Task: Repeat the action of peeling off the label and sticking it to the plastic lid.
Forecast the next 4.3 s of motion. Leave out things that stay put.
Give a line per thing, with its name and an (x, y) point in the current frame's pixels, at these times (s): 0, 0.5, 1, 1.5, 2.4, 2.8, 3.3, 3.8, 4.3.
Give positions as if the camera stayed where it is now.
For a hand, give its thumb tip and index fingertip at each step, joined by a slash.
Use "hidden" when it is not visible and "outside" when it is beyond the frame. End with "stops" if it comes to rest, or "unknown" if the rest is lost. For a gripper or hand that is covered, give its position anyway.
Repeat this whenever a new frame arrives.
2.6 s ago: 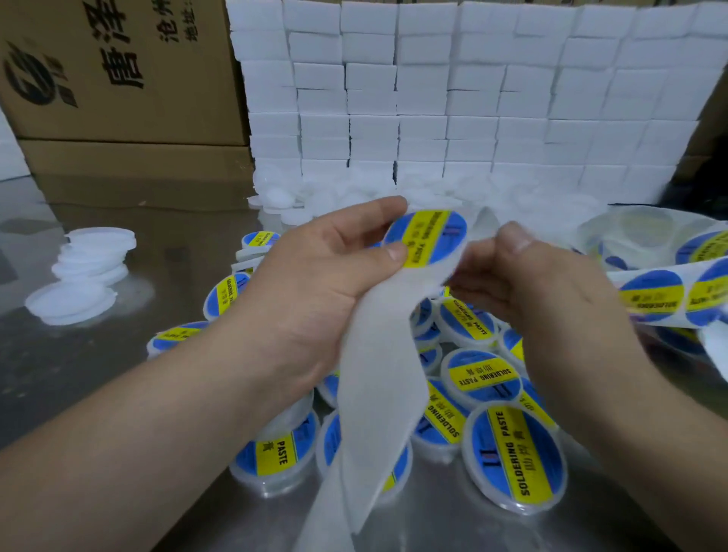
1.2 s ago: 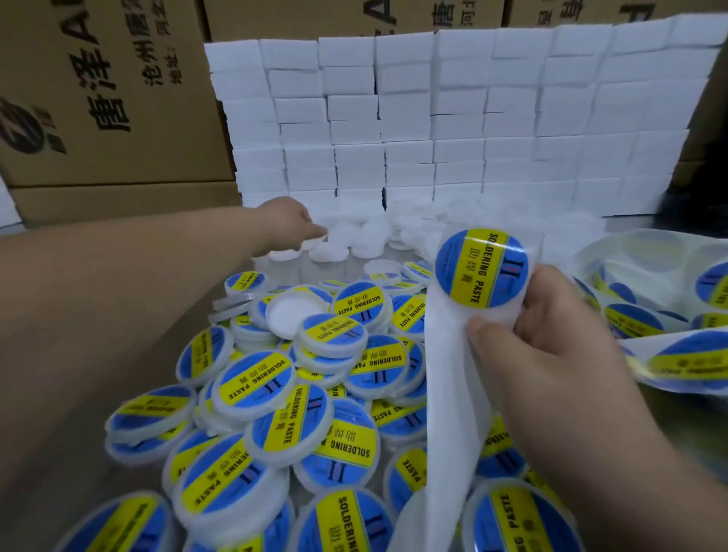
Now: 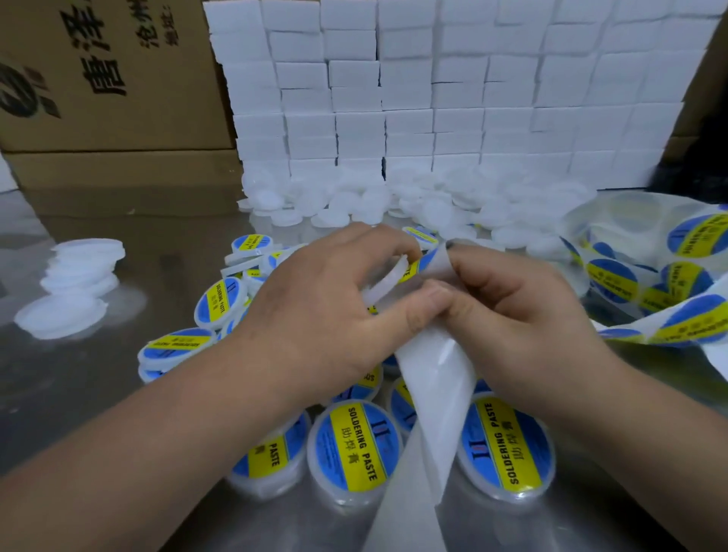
white backing strip with round labels: (435, 353) (443, 297) (445, 325) (459, 328) (443, 345) (439, 352) (440, 353) (458, 348) (462, 376)
round white plastic lid: (384, 282) (247, 192) (317, 224) (338, 226) (370, 256) (371, 255) (374, 257) (321, 207) (409, 302)
round blue and yellow label: (416, 266) (305, 181) (399, 229) (413, 237) (378, 254) (378, 258) (378, 259) (322, 207) (409, 302)
left hand: (448, 292)/(442, 259) (276, 152)/(298, 201) (384, 214)/(352, 190) (413, 267)/(362, 186) (352, 207)/(397, 198) (388, 246)/(399, 195) (406, 253)/(404, 198) (343, 184)/(348, 141) (412, 230)/(424, 266)
right hand: (416, 288)/(391, 308) (438, 259)/(457, 185) (444, 265)/(412, 281) (432, 245)/(426, 250) (419, 286)/(381, 275) (417, 286)/(380, 279) (418, 282)/(383, 279) (418, 264)/(424, 308) (402, 286)/(428, 314)

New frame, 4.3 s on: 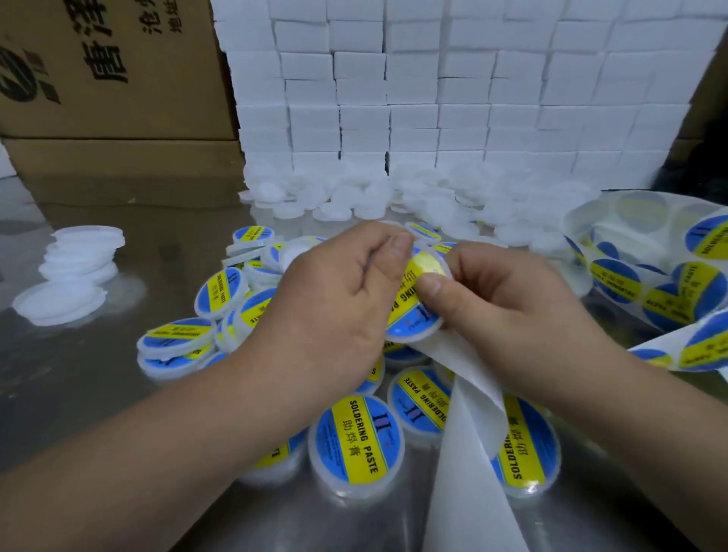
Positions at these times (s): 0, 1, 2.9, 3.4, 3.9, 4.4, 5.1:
white backing strip with round labels: (466, 370) (463, 321) (508, 257) (496, 259) (484, 261) (473, 263) (434, 313)
round white plastic lid: (412, 296) (364, 252) (359, 278) stops
round white plastic lid: hidden hidden hidden hidden hidden (353, 153) (392, 235)
round blue and yellow label: (412, 296) (364, 250) (360, 275) stops
round blue and yellow label: hidden hidden (560, 178) (541, 187) (524, 196) (508, 204) (438, 223)
left hand: (421, 220)/(430, 258) (351, 215)/(349, 208) (386, 205)/(395, 160) unknown
right hand: (408, 277)/(432, 307) (463, 228)/(432, 256) (520, 208)/(545, 160) unknown

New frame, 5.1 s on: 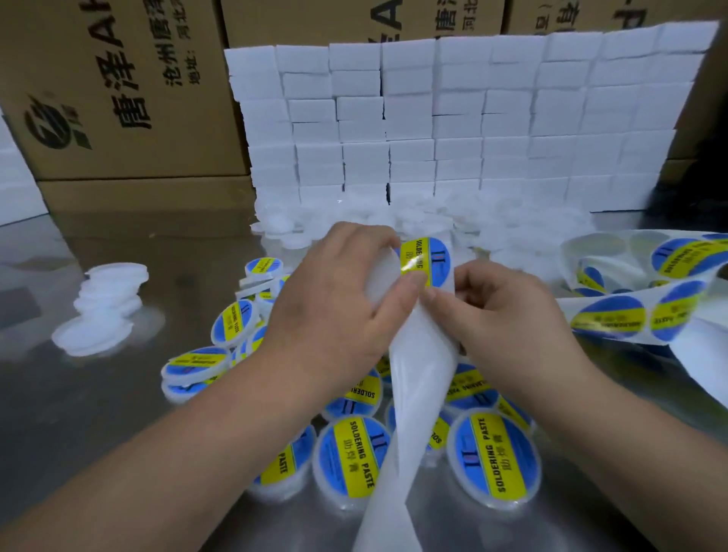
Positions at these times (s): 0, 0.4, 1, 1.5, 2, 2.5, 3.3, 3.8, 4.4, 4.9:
white backing strip with round labels: (423, 341) (428, 354) (442, 303) (437, 341) (446, 347) (450, 353) (425, 375) (424, 377) (425, 377) (453, 363)
round white plastic lid: (383, 273) (374, 305) (273, 237) (326, 267) (337, 260) (327, 261) (367, 296) (370, 296) (374, 299) (362, 275)
round blue and yellow label: (424, 262) (405, 287) (331, 221) (401, 268) (406, 271) (410, 275) (372, 298) (374, 299) (376, 303) (362, 275)
left hand: (415, 268)/(409, 247) (419, 291)/(415, 273) (313, 199)/(324, 230) (393, 255)/(366, 237) (398, 287)/(360, 238) (316, 210)/(353, 207) (382, 252)/(402, 243) (409, 293)/(409, 246) (403, 291)/(423, 256) (383, 244)/(377, 235)
right hand: (418, 283)/(427, 300) (421, 307)/(394, 294) (456, 281)/(482, 179) (443, 270)/(406, 298) (422, 281)/(410, 280) (419, 283)/(418, 311) (400, 326)/(374, 323) (402, 323)/(382, 330) (407, 318)/(388, 333) (434, 264)/(426, 318)

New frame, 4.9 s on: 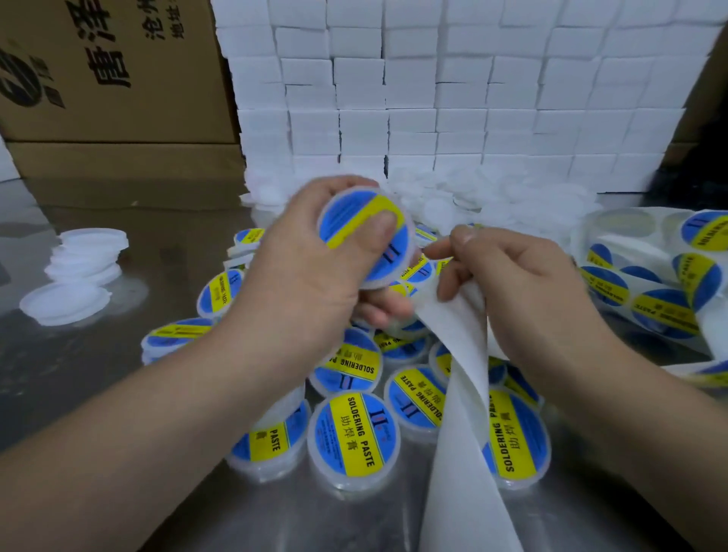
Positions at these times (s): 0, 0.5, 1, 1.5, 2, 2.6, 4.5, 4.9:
white backing strip with round labels: (461, 336) (472, 350) (482, 372) (430, 305) (379, 283) (362, 309) (479, 258) (467, 270)
round white plastic lid: (365, 237) (433, 259) (434, 281) (349, 257) hidden hidden hidden (353, 295)
round blue and yellow label: (365, 237) (433, 258) (434, 279) (349, 255) hidden hidden hidden (353, 293)
round blue and yellow label: hidden hidden hidden hidden hidden (402, 208) (507, 196) (488, 196)
left hand: (390, 203)/(384, 192) (415, 238)/(419, 232) (420, 268)/(447, 248) (337, 222)/(334, 203) (402, 220)/(414, 209) (392, 252)/(414, 174) (426, 151)/(420, 161) (415, 99)/(418, 95)
right hand: (444, 227)/(432, 288) (464, 222)/(440, 272) (454, 228)/(458, 298) (464, 227)/(428, 238) (451, 286)/(390, 249) (488, 220)/(454, 269) (490, 256)/(495, 176) (478, 227)/(476, 211)

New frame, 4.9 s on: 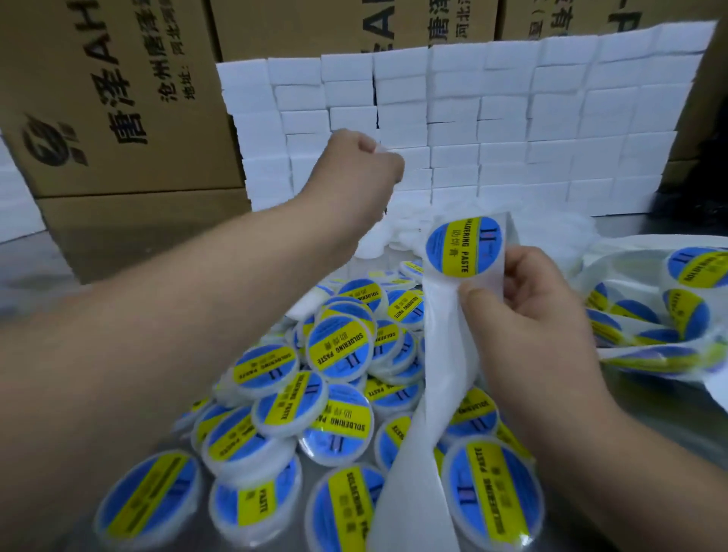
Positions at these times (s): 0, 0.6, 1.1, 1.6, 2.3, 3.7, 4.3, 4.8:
white backing strip with round labels: (449, 319) (439, 372) (438, 346) (441, 371) (476, 349) (437, 384) (438, 388) (436, 390)
round white plastic lid: (380, 153) (334, 213) (291, 269) (316, 292) (312, 288) (366, 302) stops
round blue and yellow label: (464, 247) (414, 307) (335, 248) (399, 282) (453, 250) (370, 302) stops
left hand: (394, 156)/(395, 153) (422, 323)/(411, 294) (317, 231)/(322, 276) (395, 282)/(365, 286) (336, 276)/(346, 272) (386, 292)/(398, 251) stops
right hand: (458, 276)/(453, 262) (427, 311)/(407, 316) (455, 297)/(444, 230) (437, 284)/(404, 315) (471, 260)/(462, 279) (413, 311)/(392, 332) (411, 310)/(401, 340) (409, 306)/(408, 353)

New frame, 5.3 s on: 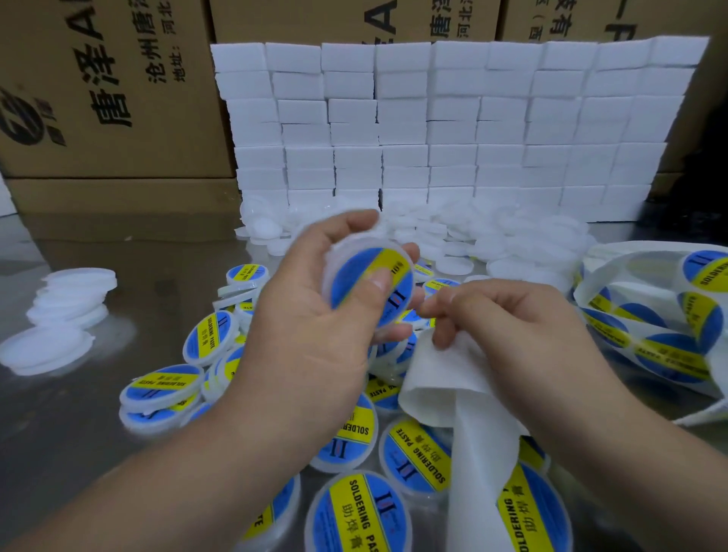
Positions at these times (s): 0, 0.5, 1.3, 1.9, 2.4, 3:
white backing strip with round labels: (449, 381) (455, 413) (467, 360) (424, 322) (397, 350) (437, 342)
round white plastic lid: (369, 281) (409, 318) (363, 290) hidden hidden hidden
round blue and yellow label: (372, 286) (409, 318) (364, 290) hidden hidden hidden
left hand: (393, 256)/(399, 216) (420, 288)/(432, 272) (383, 277)/(371, 231) (415, 256)/(419, 225) (398, 274)/(404, 235) (437, 317)/(437, 277)
right hand: (422, 288)/(415, 327) (418, 300)/(420, 314) (480, 256)/(438, 304) (445, 328)/(409, 222) (484, 317)/(432, 348) (472, 283)/(472, 277)

